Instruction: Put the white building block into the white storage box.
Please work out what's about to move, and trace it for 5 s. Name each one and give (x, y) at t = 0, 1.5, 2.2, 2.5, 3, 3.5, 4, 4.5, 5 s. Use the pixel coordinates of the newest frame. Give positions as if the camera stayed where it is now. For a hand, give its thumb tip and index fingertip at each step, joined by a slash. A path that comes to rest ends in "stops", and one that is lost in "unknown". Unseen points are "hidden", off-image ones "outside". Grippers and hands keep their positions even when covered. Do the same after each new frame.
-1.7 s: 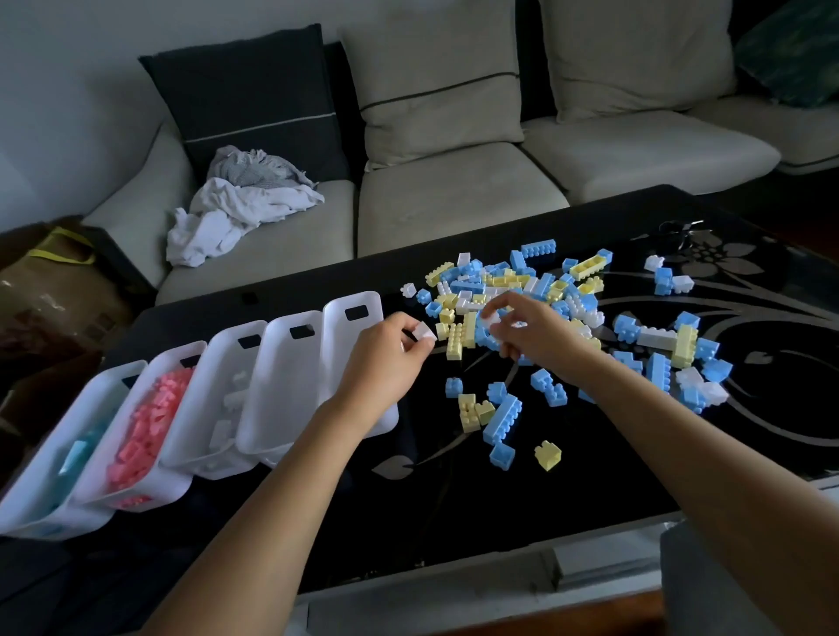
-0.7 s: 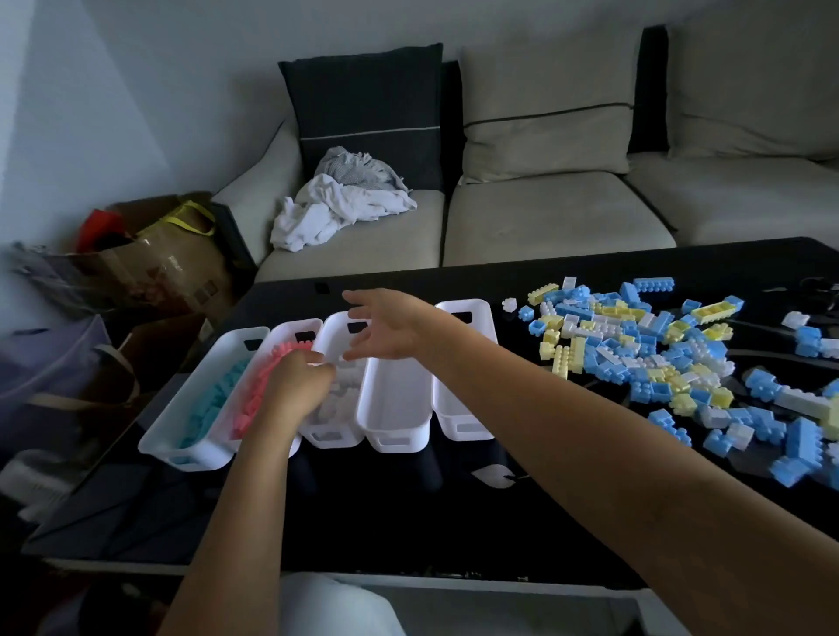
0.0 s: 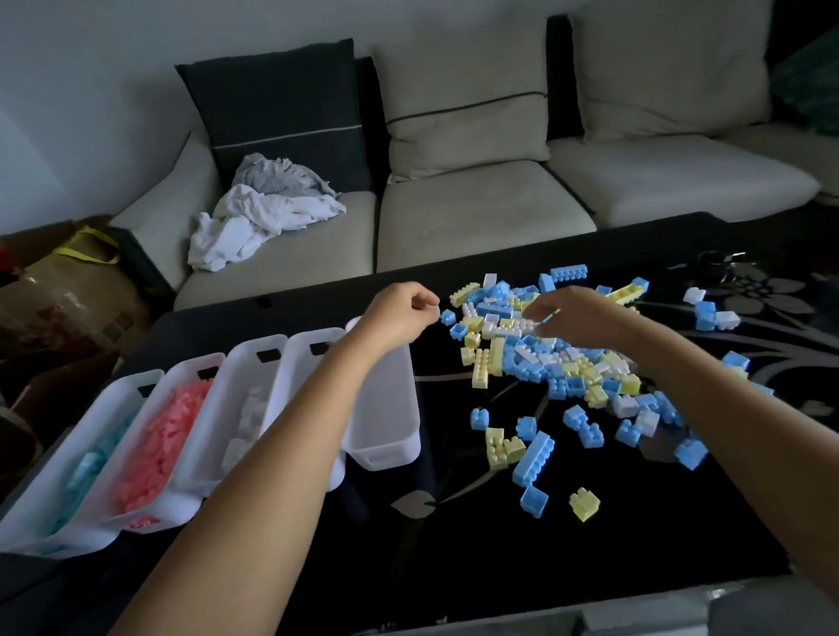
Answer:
small white blocks: hidden (461, 332) (458, 334) (461, 336) (476, 326) (300, 346) (221, 408) hidden hidden
bunch of white blocks: hidden (530, 359) (531, 359) (531, 360) (541, 316) (445, 334) hidden hidden hidden
left hand: (438, 307)/(440, 300) (469, 312)/(463, 314) (462, 300)/(454, 279) (486, 318)/(455, 322) (488, 310)/(467, 322) (311, 313)/(316, 336) (230, 406)/(224, 369) (378, 325)/(387, 319) (502, 332)/(501, 318)
right hand: (536, 330)/(525, 317) (528, 380)/(525, 363) (529, 378)/(524, 360) (533, 379)/(526, 362) (540, 310)/(524, 315) (431, 321)/(421, 330) (221, 353)/(239, 366) (476, 317)/(472, 328) (556, 366)/(564, 343)

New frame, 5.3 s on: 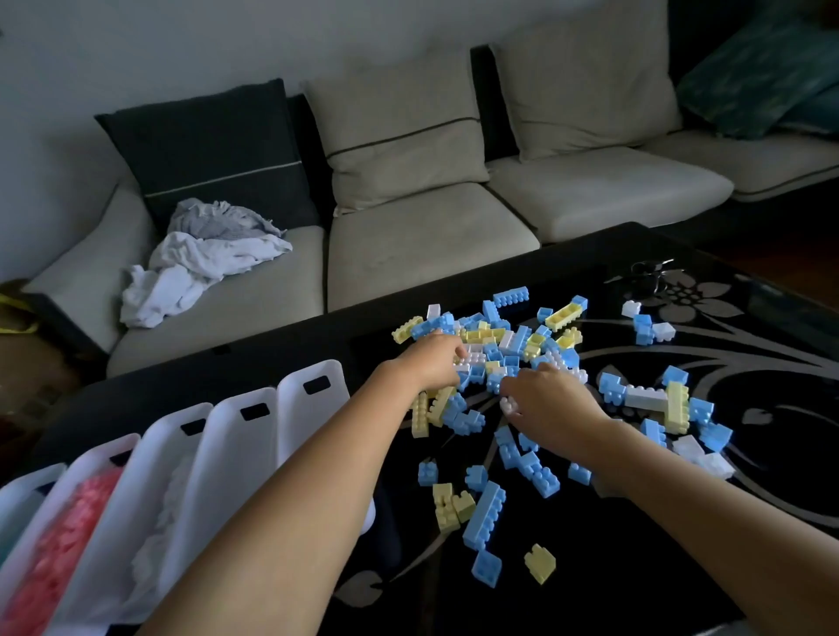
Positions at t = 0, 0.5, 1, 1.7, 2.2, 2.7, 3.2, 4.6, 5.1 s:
bunch of white blocks: hidden (454, 372) (466, 366) (186, 433) hidden hidden hidden hidden hidden
small white blocks: (509, 404) (506, 354) (532, 337) (384, 401) hidden hidden hidden hidden hidden
bunch of white blocks: hidden hidden hidden hidden hidden hidden (514, 371) (585, 415) (558, 402)
left hand: (452, 375)/(465, 355) (460, 376)/(462, 368) (463, 372)/(463, 366) (196, 437)/(208, 430) (127, 521)/(136, 495) (302, 368)/(308, 349) (459, 369)/(470, 350) (427, 345)/(425, 349) (449, 357)/(442, 334)
right hand: (511, 394)/(508, 396) (503, 362)/(504, 350) (533, 331)/(520, 336) (360, 388)/(347, 394) (117, 426)/(143, 444) (373, 349)/(373, 356) (518, 383)/(507, 362) (560, 428)/(581, 410) (584, 432)/(544, 400)

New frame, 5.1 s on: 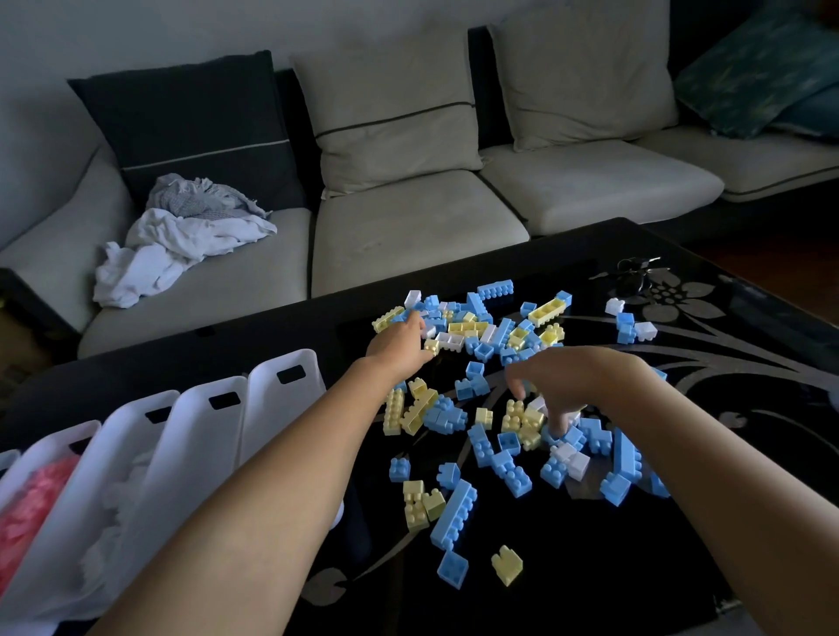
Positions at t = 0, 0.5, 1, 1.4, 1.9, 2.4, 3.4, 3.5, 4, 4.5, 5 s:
long white block: (450, 341) (450, 341) (470, 346) (464, 345) (432, 322) (330, 340) hidden hidden hidden hidden hidden
bunch of white blocks: (535, 400) (538, 399) (537, 370) (544, 309) (528, 347) hidden hidden hidden hidden hidden hidden
small blue block: hidden hidden (539, 390) (547, 327) (517, 368) hidden hidden hidden hidden hidden hidden
small white blocks: (570, 460) (570, 460) (570, 460) (570, 460) (570, 460) (570, 460) (570, 460) (570, 460) (570, 460) (577, 460) (537, 433)
left hand: (428, 350)/(422, 326) (440, 330)/(442, 334) (465, 344)/(446, 343) (453, 339)/(438, 339) (425, 315)/(418, 319) (316, 355)/(328, 357) (99, 440)/(108, 465) (126, 410)/(142, 417) (430, 388)/(436, 386) (589, 467)/(564, 426) (581, 444)/(563, 427)
right hand: (559, 431)/(521, 397) (538, 409)/(516, 400) (538, 382)/(520, 373) (551, 327)/(543, 314) (522, 366)/(520, 355) (487, 341)/(495, 353) (149, 416)/(157, 402) (209, 401)/(199, 399) (550, 380)/(538, 378) (588, 438)/(541, 408) (569, 377)/(571, 362)

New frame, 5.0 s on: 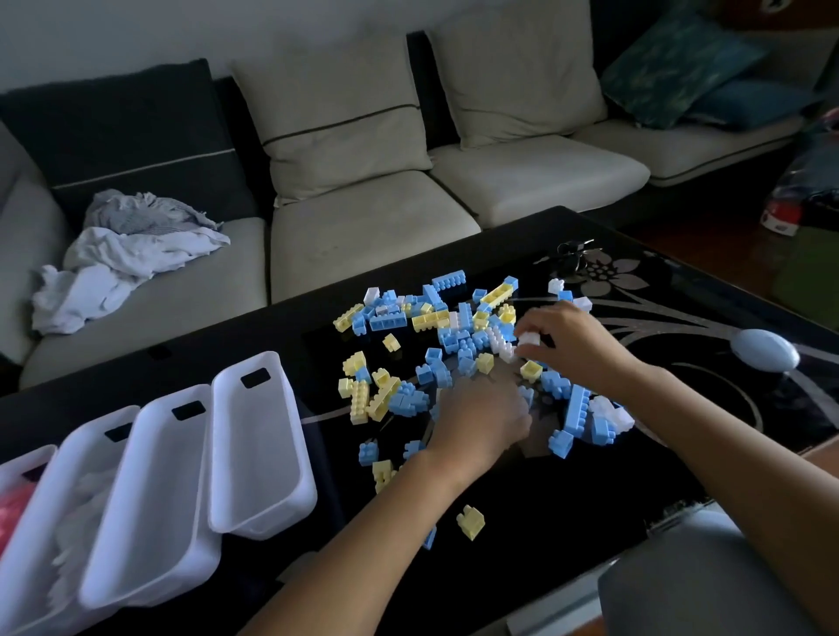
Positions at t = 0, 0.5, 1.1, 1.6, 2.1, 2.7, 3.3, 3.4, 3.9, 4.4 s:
small white blocks: (490, 403) (453, 383) (138, 437) hidden hidden hidden hidden hidden hidden hidden
small white blocks: (528, 341) (423, 354) (265, 375) hidden hidden hidden hidden hidden hidden hidden
bunch of white blocks: hidden hidden hidden hidden hidden hidden hidden (461, 321) (447, 307) (409, 277)
small white block: (556, 286) (556, 286) (556, 286) (556, 286) (556, 286) (556, 286) (556, 271) (555, 275) (518, 276) (504, 278)
left hand: (528, 408)/(513, 396) (452, 344)/(456, 387) (129, 395)/(140, 443) (38, 515)/(47, 533) (259, 353)/(247, 370) (445, 310)/(451, 302) (461, 319)/(455, 320) (459, 321)/(456, 312) (449, 309)/(450, 303) (411, 284)/(419, 272)
right hand: (514, 350)/(515, 337) (509, 344)/(502, 339) (267, 364)/(255, 365) (44, 441)/(68, 432) (354, 325)/(354, 329) (485, 352)/(479, 325) (562, 278)/(547, 254) (558, 281)/(550, 261) (512, 273)/(506, 273) (502, 265)/(486, 260)

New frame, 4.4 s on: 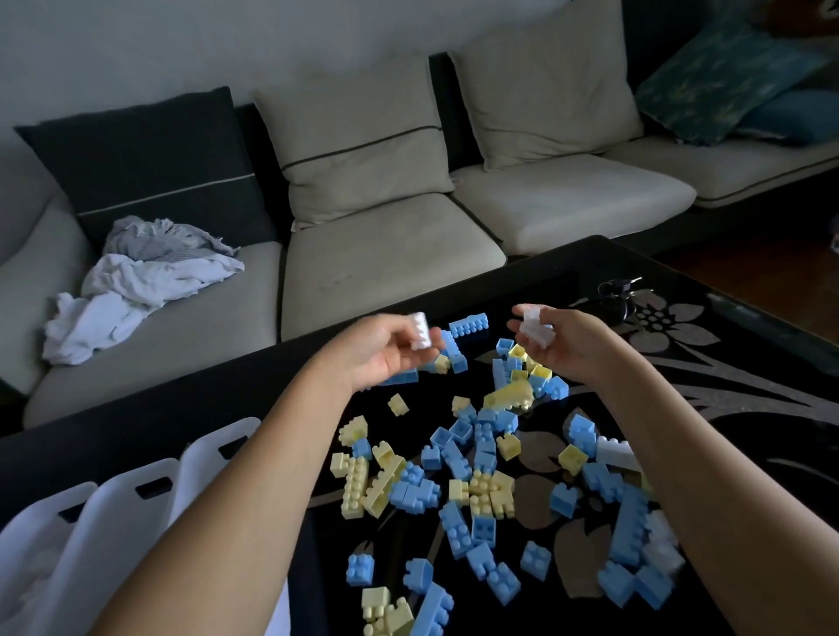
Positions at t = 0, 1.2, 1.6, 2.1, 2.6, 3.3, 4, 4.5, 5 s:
bunch of white blocks: (419, 330) (436, 376) (372, 350) outside outside hidden hidden hidden hidden
small white block: (535, 328) hidden (485, 315) (229, 438) outside hidden hidden hidden hidden
left hand: (422, 340)/(432, 325) (463, 395)/(446, 396) (400, 347)/(413, 364) (10, 519)/(17, 506) outside (163, 479)/(172, 469) (350, 345)/(368, 323) (381, 338)/(387, 328) (384, 371)/(376, 373)
right hand: (534, 315)/(514, 310) (533, 315)/(535, 342) (479, 318)/(471, 334) (221, 426)/(180, 432) outside (365, 376)/(351, 387) (416, 392)/(388, 356) (420, 389)/(401, 378) (410, 399)/(375, 384)

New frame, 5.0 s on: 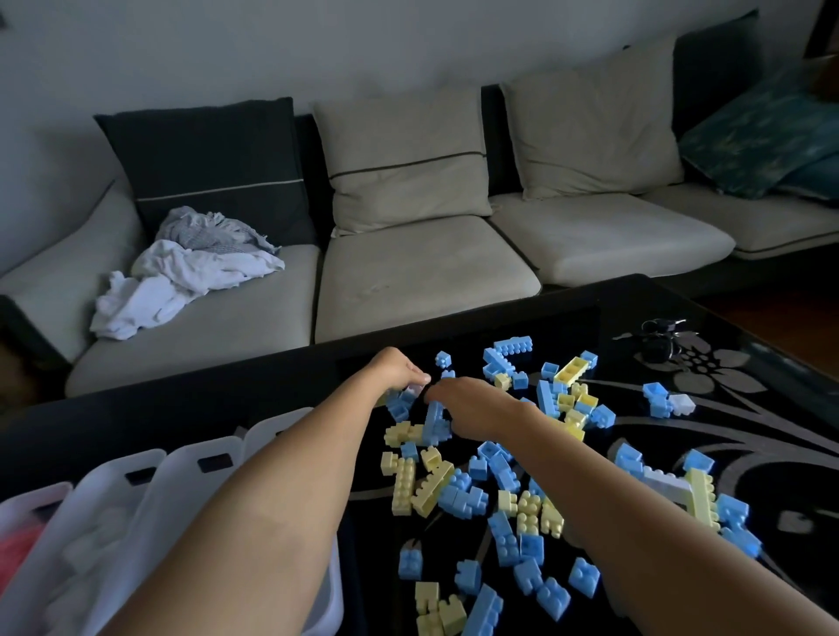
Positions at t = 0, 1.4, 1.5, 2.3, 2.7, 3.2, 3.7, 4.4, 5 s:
long white block: (666, 485) (666, 485) (666, 485) (666, 485) (666, 485) (671, 469) (648, 453) hidden hidden
bunch of white blocks: (707, 577) (707, 577) (707, 577) (707, 577) (707, 577) (732, 549) (783, 479) (791, 497) (800, 499)
left hand: (430, 380)/(421, 381) (12, 605)/(40, 618) (15, 601)/(32, 627) outside/(635, 635) (640, 594)/(620, 549) (668, 465)/(678, 451) (656, 448)/(653, 446) (693, 413)/(683, 393) (633, 454)/(633, 438)
right hand: (457, 409)/(423, 391) (54, 477)/(94, 453) (60, 480)/(81, 470) (719, 547)/(704, 527) (692, 623)/(666, 529) (712, 569)/(709, 535) (759, 473)/(781, 470) (765, 503)/(786, 484) (775, 507)/(796, 485)

